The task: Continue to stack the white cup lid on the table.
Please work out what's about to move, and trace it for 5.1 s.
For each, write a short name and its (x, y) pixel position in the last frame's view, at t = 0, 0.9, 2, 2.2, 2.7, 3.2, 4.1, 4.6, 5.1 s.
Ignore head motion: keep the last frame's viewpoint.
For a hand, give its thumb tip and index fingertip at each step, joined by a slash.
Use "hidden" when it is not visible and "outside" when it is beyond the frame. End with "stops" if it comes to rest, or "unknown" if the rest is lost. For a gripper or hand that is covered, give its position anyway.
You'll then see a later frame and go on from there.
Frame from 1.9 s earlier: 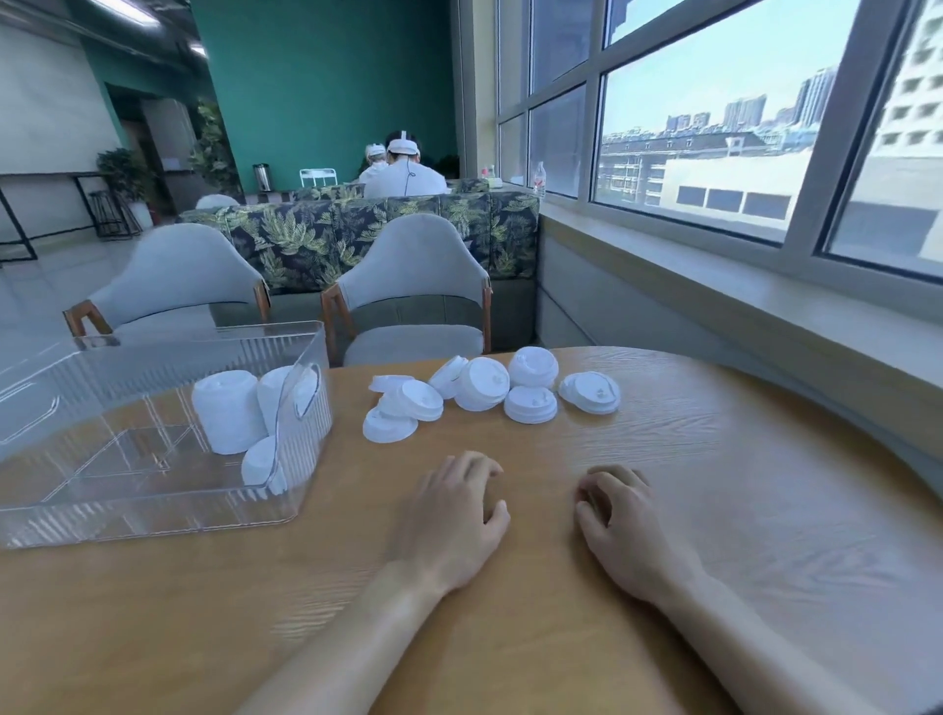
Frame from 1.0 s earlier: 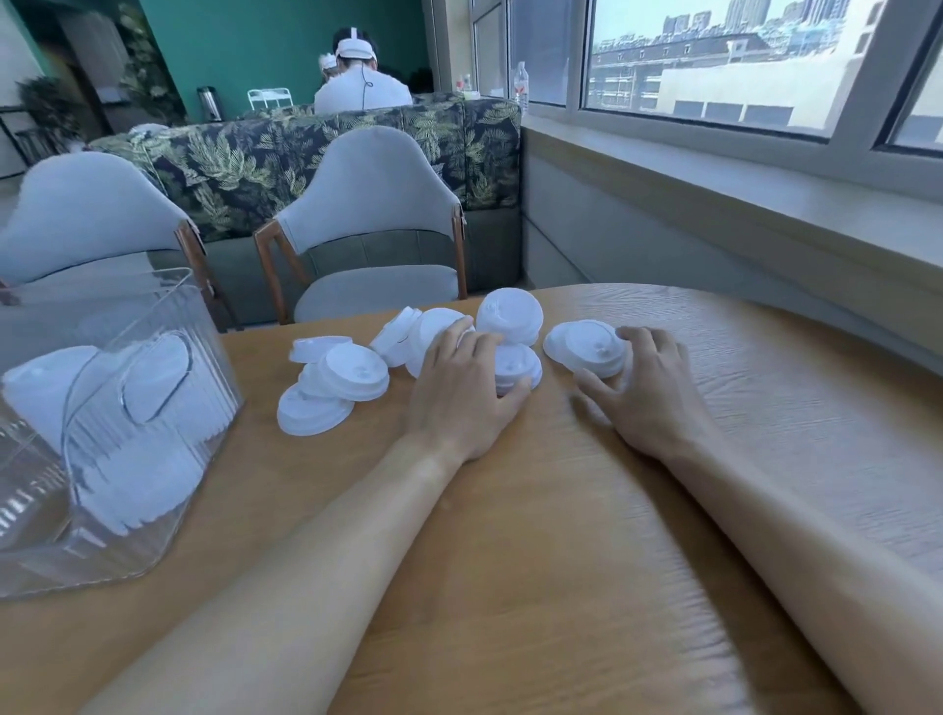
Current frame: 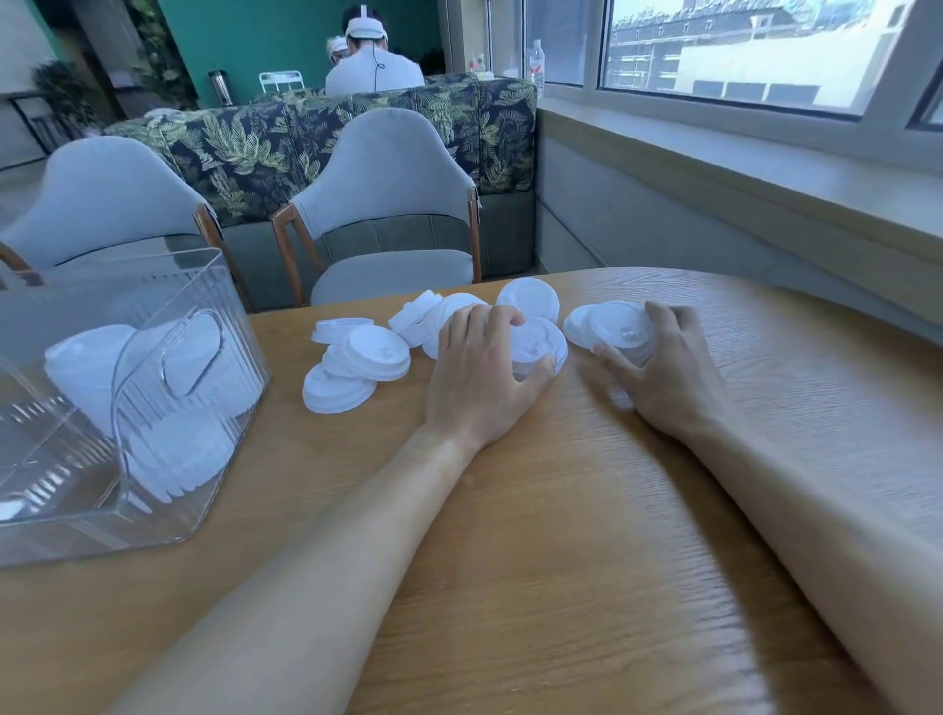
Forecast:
white cup lid: (530, 341) (470, 453) (452, 528) (451, 525) (448, 495) (530, 509) (551, 517) stops
white cup lid: (622, 330) (594, 479) (552, 596) (553, 591) (542, 596) (578, 589) hidden hidden hidden
left hand: (547, 356)/(515, 328) (491, 484)/(455, 423) (462, 576)/(422, 459) (475, 564)/(419, 482) (480, 550)/(400, 445) (569, 569)/(504, 476) (600, 586)/(532, 477) (592, 577)/(529, 469) (596, 601)/(532, 478)
right hand: (599, 344)/(649, 301) (568, 489)/(621, 410) (529, 613)/(586, 494) (542, 607)/(585, 499) (532, 607)/(575, 514) (629, 524)/(602, 512) (601, 525)/(577, 495) (600, 527)/(579, 488) (599, 525)/(572, 500)

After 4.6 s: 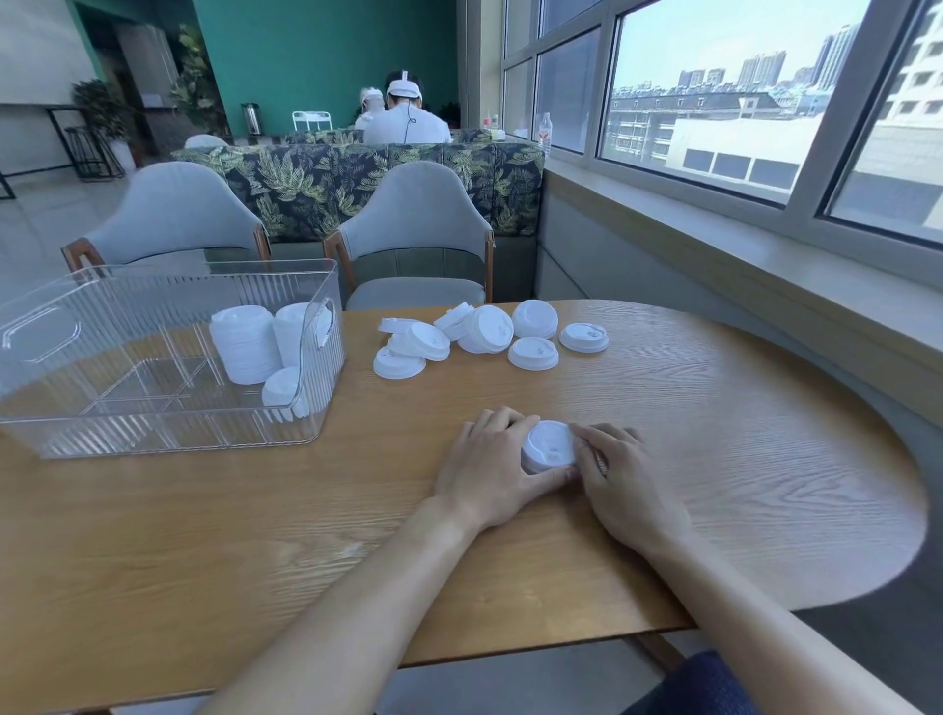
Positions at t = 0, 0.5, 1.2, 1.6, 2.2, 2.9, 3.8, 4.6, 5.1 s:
white cup lid: (548, 444) (549, 446) (551, 448) (557, 441) (570, 395) (566, 393) (556, 429) (545, 457) (554, 469)
white cup lid: hidden hidden (546, 476) (555, 465) (567, 416) (564, 412) (553, 454) (543, 483) (544, 486)
white cup lid: (533, 354) (533, 354) (533, 354) (533, 354) (533, 354) (542, 353) (503, 396) (485, 420) (530, 437)
left hand: (573, 464)/(536, 412) (575, 468)/(538, 419) (524, 418)/(516, 406) (510, 401)/(507, 388) (540, 366)/(528, 339) (548, 353)/(527, 338) (511, 405)/(493, 374) (501, 434)/(474, 393) (540, 458)/(517, 409)
right hand: (580, 441)/(567, 423) (579, 440)/(563, 432) (559, 442)/(572, 415) (544, 468)/(571, 409) (558, 420)/(577, 371) (554, 414)/(572, 367) (545, 456)/(563, 401) (545, 489)/(559, 424) (563, 469)/(561, 425)

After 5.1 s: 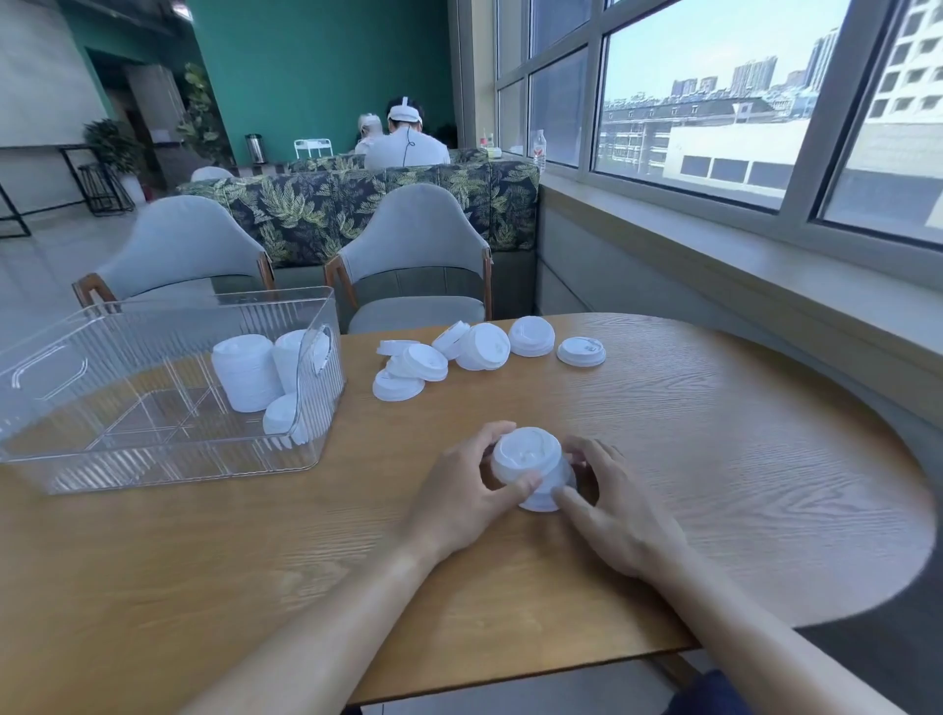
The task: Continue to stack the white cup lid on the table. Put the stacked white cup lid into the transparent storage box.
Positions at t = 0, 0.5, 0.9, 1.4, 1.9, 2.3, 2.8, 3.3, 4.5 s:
white cup lid: (526, 456) (537, 470) (537, 471) (536, 473) (531, 474) (501, 467) (360, 475) (259, 406) (296, 404)
left hand: (537, 478)/(513, 428) (555, 494)/(528, 438) (553, 497)/(527, 443) (555, 496)/(524, 437) (555, 500)/(524, 437) (528, 493)/(487, 437) (374, 505)/(341, 439) (274, 430)/(235, 378) (296, 428)/(276, 416)
right hand: (559, 488)/(557, 443) (571, 463)/(558, 454) (568, 468)/(554, 448) (565, 467)/(552, 446) (558, 470)/(549, 455) (537, 475)/(534, 463) (408, 502)/(412, 479) (351, 490)/(354, 473) (340, 461)/(340, 448)

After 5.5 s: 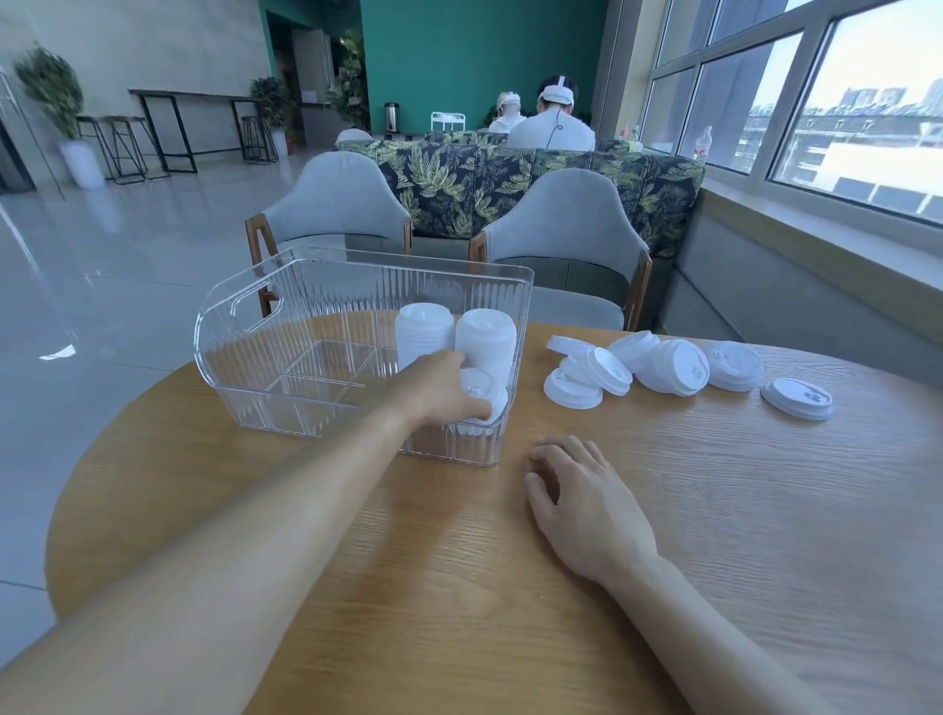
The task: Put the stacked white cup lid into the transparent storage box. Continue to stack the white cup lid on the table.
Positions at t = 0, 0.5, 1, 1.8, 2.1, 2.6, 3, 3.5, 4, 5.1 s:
white cup lid: (797, 398) (797, 398) (797, 398) (797, 398) (796, 396) (791, 397) (803, 417) (792, 490) (772, 535) (765, 543)
white cup lid: (685, 366) (685, 366) (685, 366) (685, 366) (689, 367) (689, 369) (704, 381) (705, 439) (681, 476) (736, 490)
left hand: (488, 410)/(465, 385) (507, 378)/(494, 406) (668, 493)/(652, 508) (711, 411)/(704, 372) (703, 394)/(688, 349) (701, 388)/(683, 345) (721, 400)/(700, 351) (735, 459)/(698, 407) (709, 495)/(676, 439) (764, 532)/(722, 450)
right hand: (532, 470)/(528, 458) (558, 490)/(557, 478) (706, 517)/(702, 491) (827, 441)/(833, 418) (805, 407)/(835, 388) (794, 394)/(827, 375) (799, 411)/(841, 394) (798, 490)/(823, 459) (776, 544)/(805, 495) (781, 570)/(792, 497)

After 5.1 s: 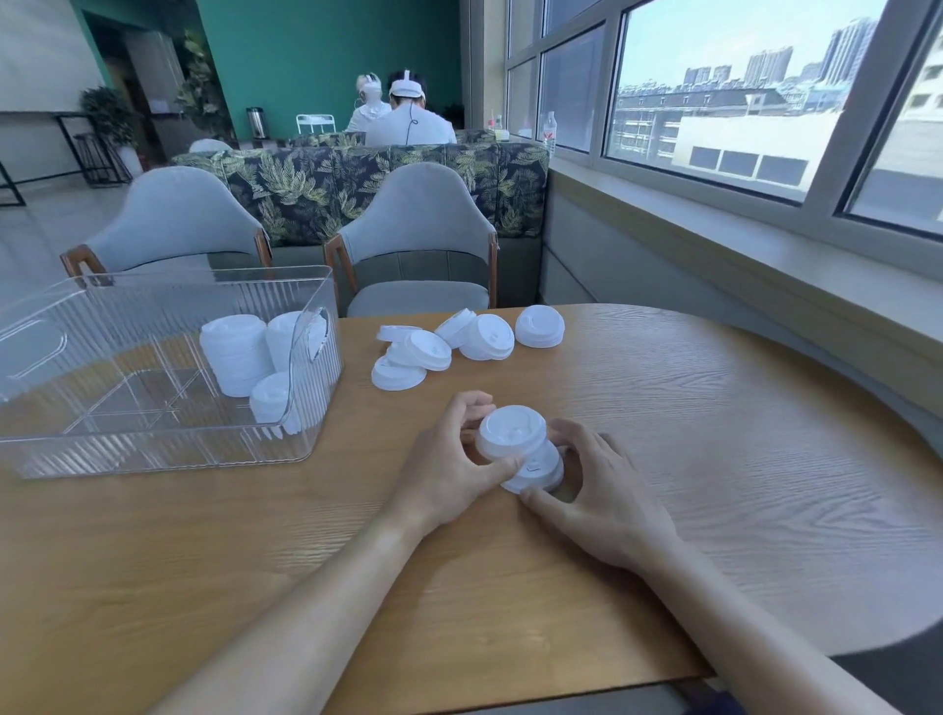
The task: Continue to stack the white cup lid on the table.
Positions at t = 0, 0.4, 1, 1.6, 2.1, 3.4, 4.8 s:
white cup lid: (536, 470) (539, 482) (533, 486) (526, 489) (523, 479) (477, 411) (506, 478)
white cup lid: (511, 432) (525, 447) (523, 456) (523, 458) (524, 452) (479, 392) (494, 466)
white cup lid: (426, 349) (426, 349) (426, 349) (426, 349) (426, 349) (437, 350) (491, 436)
left hand: (524, 461)/(492, 400) (543, 475)/(508, 426) (541, 491)/(513, 425) (526, 467)/(511, 424) (458, 413)/(452, 385) (445, 360)/(423, 330) (503, 456)/(473, 399)
right hand: (526, 489)/(543, 427) (564, 451)/(548, 425) (551, 455)/(545, 434) (550, 450)/(543, 435) (511, 479)/(532, 418) (467, 410)/(488, 365) (535, 436)/(531, 414)

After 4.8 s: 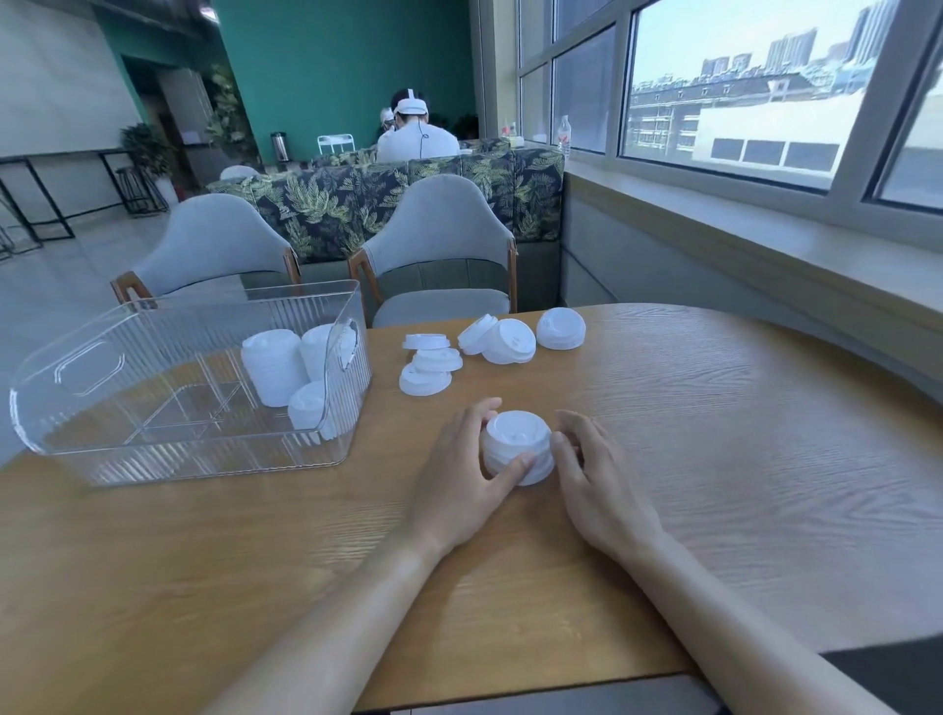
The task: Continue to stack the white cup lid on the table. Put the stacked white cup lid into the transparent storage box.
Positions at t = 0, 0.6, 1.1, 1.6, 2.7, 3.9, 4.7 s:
white cup lid: (516, 436) (515, 448) (515, 449) (515, 448) (279, 431) (298, 396) (301, 395)
left hand: (529, 455)/(497, 401) (532, 471)/(505, 412) (536, 473)/(505, 429) (536, 473)/(503, 423) (323, 453)/(291, 404) (326, 411)/(300, 398) (326, 411)/(306, 388)
right hand: (559, 435)/(554, 413) (545, 444)/(540, 429) (544, 446)/(535, 433) (543, 447)/(534, 440) (434, 482)/(435, 473) (356, 465)/(361, 462) (355, 466)/(357, 464)

